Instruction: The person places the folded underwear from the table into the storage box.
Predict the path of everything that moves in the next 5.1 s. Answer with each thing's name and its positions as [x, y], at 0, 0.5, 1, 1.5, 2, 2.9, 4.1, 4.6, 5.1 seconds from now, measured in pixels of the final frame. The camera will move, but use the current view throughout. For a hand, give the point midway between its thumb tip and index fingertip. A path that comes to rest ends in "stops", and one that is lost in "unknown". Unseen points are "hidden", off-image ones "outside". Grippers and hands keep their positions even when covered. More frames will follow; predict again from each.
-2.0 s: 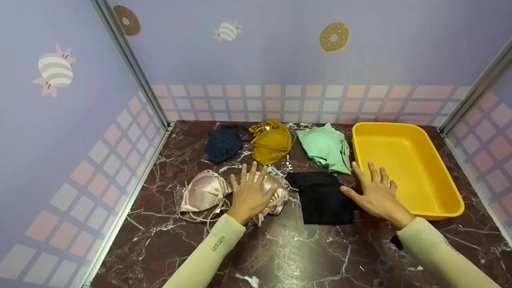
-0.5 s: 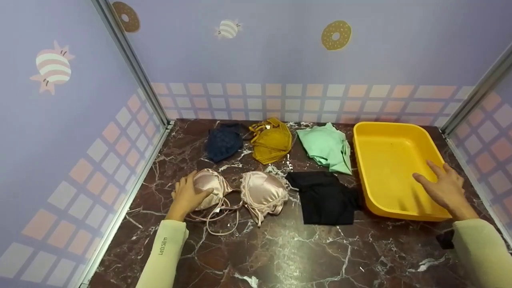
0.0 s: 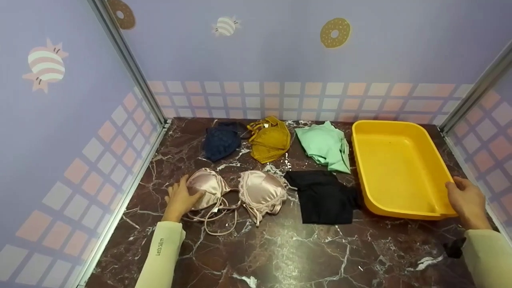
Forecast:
plain pink satin bra: [206, 188] [207, 187] [207, 185] [208, 186] [210, 180] [232, 137] [317, 110] [388, 99] [447, 96]
left hand: [194, 180] [196, 180] [195, 178] [199, 180] [198, 176] [217, 139] [296, 112] [364, 102] [417, 103]
right hand: [449, 175] [455, 189] [456, 193] [456, 193] [455, 193] stops

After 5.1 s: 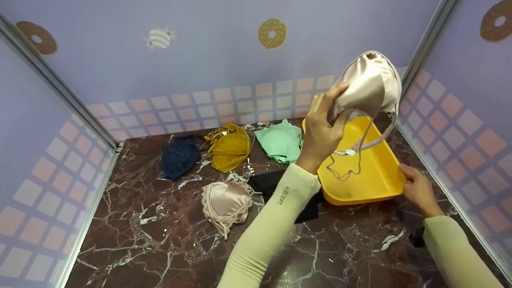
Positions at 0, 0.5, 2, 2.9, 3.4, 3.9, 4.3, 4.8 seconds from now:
plain pink satin bra: [370, 86] [352, 146] [332, 180] stops
left hand: [346, 96] [342, 143] [316, 159] [255, 158] [232, 172] [227, 188] [227, 193] [227, 194]
right hand: [401, 170] [401, 170] [400, 167] [395, 157] unknown

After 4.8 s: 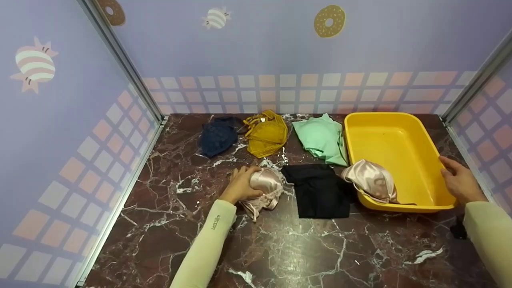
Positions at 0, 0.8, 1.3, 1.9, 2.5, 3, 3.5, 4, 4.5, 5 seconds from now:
lace-trimmed pink satin bra: [264, 186] [267, 180] [280, 161] [308, 151] [382, 131] [416, 152] [392, 171] [386, 175] [380, 176] [380, 176]
left hand: [259, 178] [260, 171] [271, 155] [297, 142] [362, 126] [399, 143] [384, 161] [378, 160] [357, 155] [327, 165]

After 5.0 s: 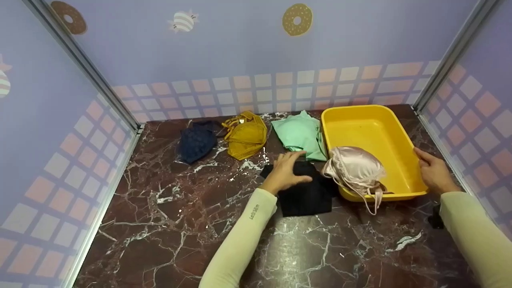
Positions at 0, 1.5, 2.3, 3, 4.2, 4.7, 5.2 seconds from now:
black folded underwear: [306, 190] [307, 189] [297, 158] [346, 142] [381, 170] stops
left hand: [307, 161] [301, 177] [289, 151] [331, 137] [369, 165] [377, 162] [371, 161]

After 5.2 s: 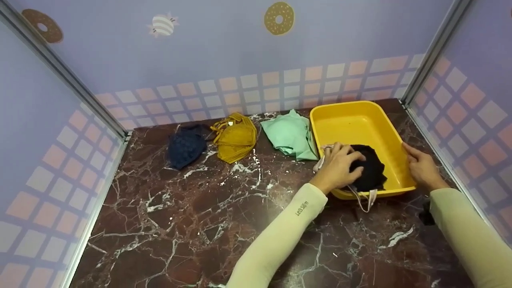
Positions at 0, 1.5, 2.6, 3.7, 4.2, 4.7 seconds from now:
navy blue bra: [186, 147] [186, 147] [185, 153] [195, 163] [195, 164] [198, 151]
left hand: [359, 159] [193, 156] [193, 164] [192, 155] [191, 156] [194, 143]

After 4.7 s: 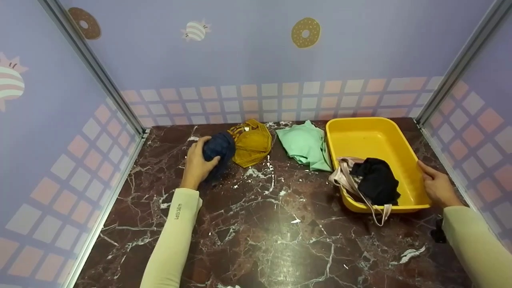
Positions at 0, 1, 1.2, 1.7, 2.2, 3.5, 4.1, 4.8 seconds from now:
navy blue bra: [218, 152] [294, 131] [325, 133] [405, 148] [402, 173] [394, 183] stops
left hand: [214, 144] [287, 127] [319, 131] [393, 146] [395, 168] [390, 179] [309, 146] [251, 141]

